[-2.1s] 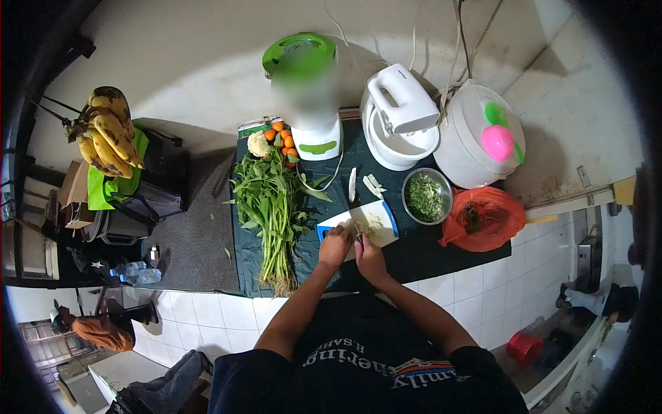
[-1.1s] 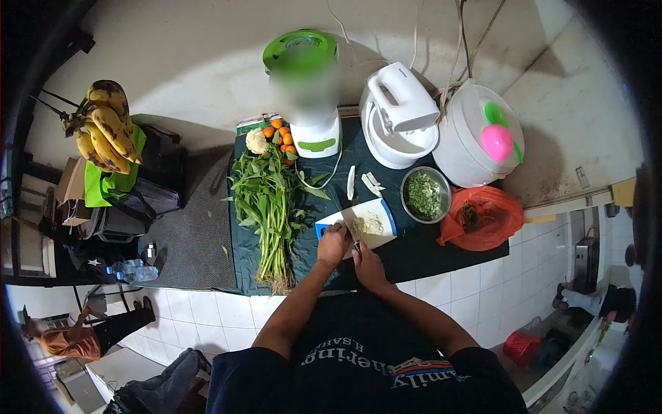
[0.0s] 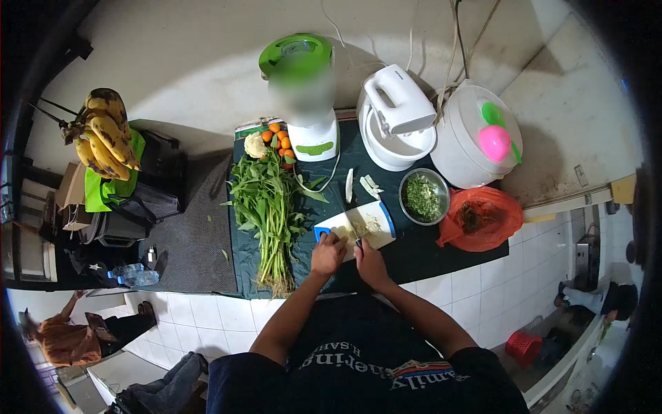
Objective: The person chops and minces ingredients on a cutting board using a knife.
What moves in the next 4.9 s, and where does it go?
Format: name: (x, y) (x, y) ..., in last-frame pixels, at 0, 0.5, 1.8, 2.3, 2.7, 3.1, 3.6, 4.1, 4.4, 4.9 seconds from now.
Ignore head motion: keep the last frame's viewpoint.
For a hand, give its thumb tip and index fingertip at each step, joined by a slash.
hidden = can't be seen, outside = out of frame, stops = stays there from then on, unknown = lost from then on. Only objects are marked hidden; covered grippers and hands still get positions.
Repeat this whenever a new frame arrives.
kitchen knife: (346, 215) (343, 225) (358, 232) (356, 235) (360, 237) (360, 238) (369, 230) (367, 227) (358, 223) (355, 222)
pale vegetable strip: (371, 183) (371, 183) (371, 183) (371, 183) (376, 186) (381, 189) (340, 229) (351, 231) stops
left hand: (344, 248)/(345, 241) (342, 249)/(344, 242) (330, 215)/(329, 215) (340, 190)/(345, 194) (376, 194)/(379, 191) (379, 190)/(378, 188) (344, 234)/(340, 231) (353, 232)/(352, 228) (356, 235)/(356, 232) (357, 236)/(354, 234)
right hand: (356, 247)/(361, 240) (352, 255)/(358, 246) (373, 259)/(377, 249) (376, 258)/(379, 246) (375, 256)/(376, 244) (375, 256)/(376, 243) (386, 254)/(388, 241) (386, 250)/(387, 241) (378, 254)/(378, 242) (371, 251)/(372, 237)

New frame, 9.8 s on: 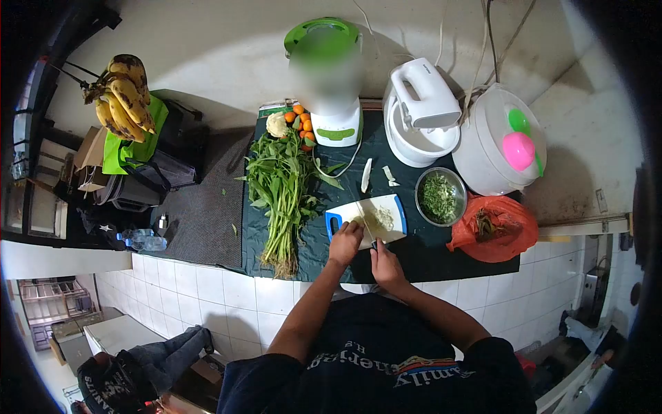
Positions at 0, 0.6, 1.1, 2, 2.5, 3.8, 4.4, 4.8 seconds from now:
kitchen knife: (364, 218) (360, 208) (358, 205) (357, 209) (356, 208) (357, 214) (358, 217) (357, 206)
right hand: (372, 251)/(379, 239) (368, 239)/(374, 227) (367, 237)/(372, 224) (369, 241)/(373, 230) (366, 239)/(371, 226) (368, 246)/(373, 233) (368, 249)/(373, 238) (366, 241)/(372, 229)

